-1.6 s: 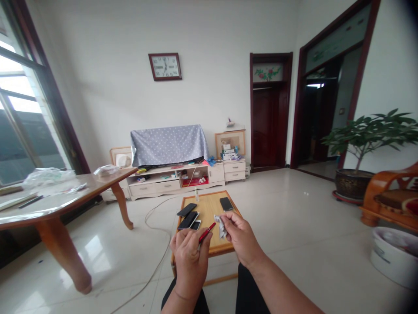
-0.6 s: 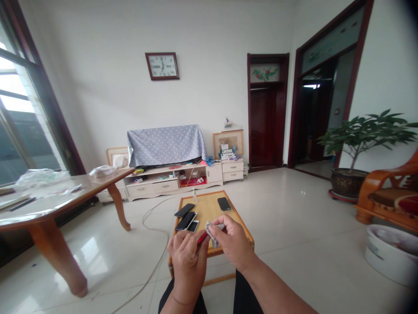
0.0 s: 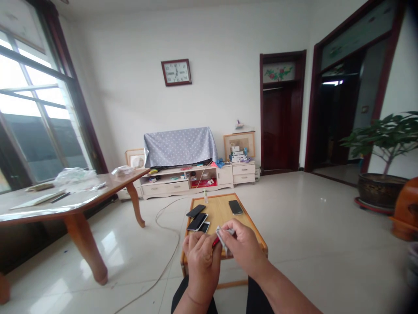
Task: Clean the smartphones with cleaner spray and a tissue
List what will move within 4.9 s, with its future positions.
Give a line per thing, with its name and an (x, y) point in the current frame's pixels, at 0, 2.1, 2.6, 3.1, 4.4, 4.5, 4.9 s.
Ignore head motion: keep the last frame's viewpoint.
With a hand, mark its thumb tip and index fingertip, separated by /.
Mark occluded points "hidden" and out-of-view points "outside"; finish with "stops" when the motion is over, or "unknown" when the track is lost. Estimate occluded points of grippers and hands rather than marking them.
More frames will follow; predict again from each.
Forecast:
red smartphone: (216, 240) hidden (231, 245) (229, 228) (235, 236) stops
crumpled white tissue: (223, 236) (233, 243) (248, 229) (249, 224) (251, 219) (251, 220) (241, 232)
right hand: (221, 232)/(223, 237) (229, 237)/(228, 239) (246, 224)/(244, 225) (253, 220)/(250, 220) (251, 218)/(249, 219) (251, 218)/(249, 219) (240, 230)/(239, 233)

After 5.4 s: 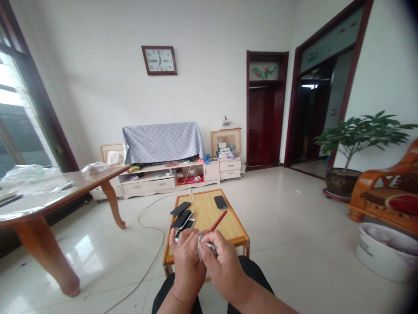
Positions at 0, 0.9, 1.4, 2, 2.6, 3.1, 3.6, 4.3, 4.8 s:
red smartphone: (212, 230) (213, 229) (213, 228) (211, 230) (209, 235) (208, 234) (203, 239) (194, 245) (194, 246)
crumpled white tissue: (205, 243) (208, 235) (206, 233) (213, 227) (224, 216) (208, 228) (212, 235) (211, 236) (204, 239)
left hand: (204, 242)/(209, 238) (206, 241)/(209, 238) (207, 241)/(209, 236) (207, 240)/(209, 235) (208, 241)/(209, 236) (206, 241)/(208, 237) (203, 243)/(204, 240) (189, 244)/(192, 242) (187, 245)/(189, 245)
right hand: (207, 240)/(207, 240) (210, 240)/(206, 235) (213, 233)/(209, 231) (214, 232)/(210, 228) (222, 218)/(218, 217) (214, 229)/(208, 224) (212, 237)/(208, 232) (208, 238)/(207, 239) (205, 242)/(203, 240)

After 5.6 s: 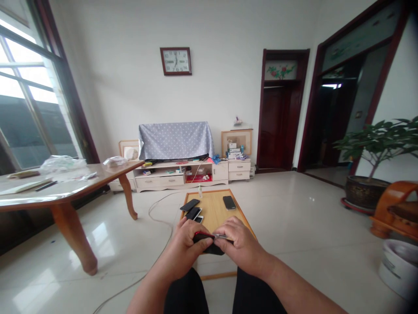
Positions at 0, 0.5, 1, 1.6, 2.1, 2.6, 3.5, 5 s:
red smartphone: (212, 244) (215, 249) (218, 244) (219, 245) (220, 246) (219, 247) (217, 254) (221, 232)
crumpled white tissue: (219, 236) (228, 241) (229, 239) (228, 230) (226, 244) (226, 242) (224, 241) (229, 238)
left hand: (209, 241)/(208, 242) (211, 242)/(208, 238) (209, 234)/(210, 236) (216, 242)/(213, 248) (221, 245)/(216, 253) (219, 245)/(213, 252) (218, 244)/(211, 252) (219, 239)/(225, 229)
right hand: (217, 242)/(216, 240) (221, 245)/(219, 242) (230, 241)/(220, 233) (233, 236)/(226, 228) (231, 245)/(226, 244) (230, 241)/(228, 243) (228, 242)/(224, 241) (231, 222)/(230, 228)

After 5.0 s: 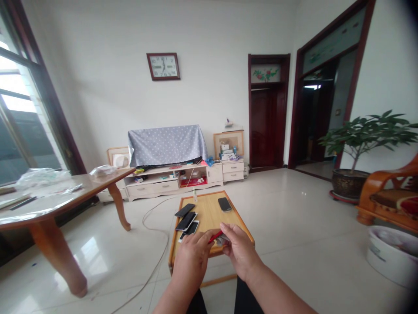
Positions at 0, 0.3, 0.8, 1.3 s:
red smartphone: (214, 236) (212, 225) (204, 233) (187, 251)
crumpled white tissue: (222, 242) (224, 247) (219, 257) (198, 289)
left hand: (211, 244)/(218, 232) (209, 244)/(209, 226) (184, 218)/(198, 214) (167, 235)/(188, 220)
right hand: (223, 225)/(223, 232) (222, 234)/(222, 226) (218, 245)/(215, 235) (200, 272)/(199, 269)

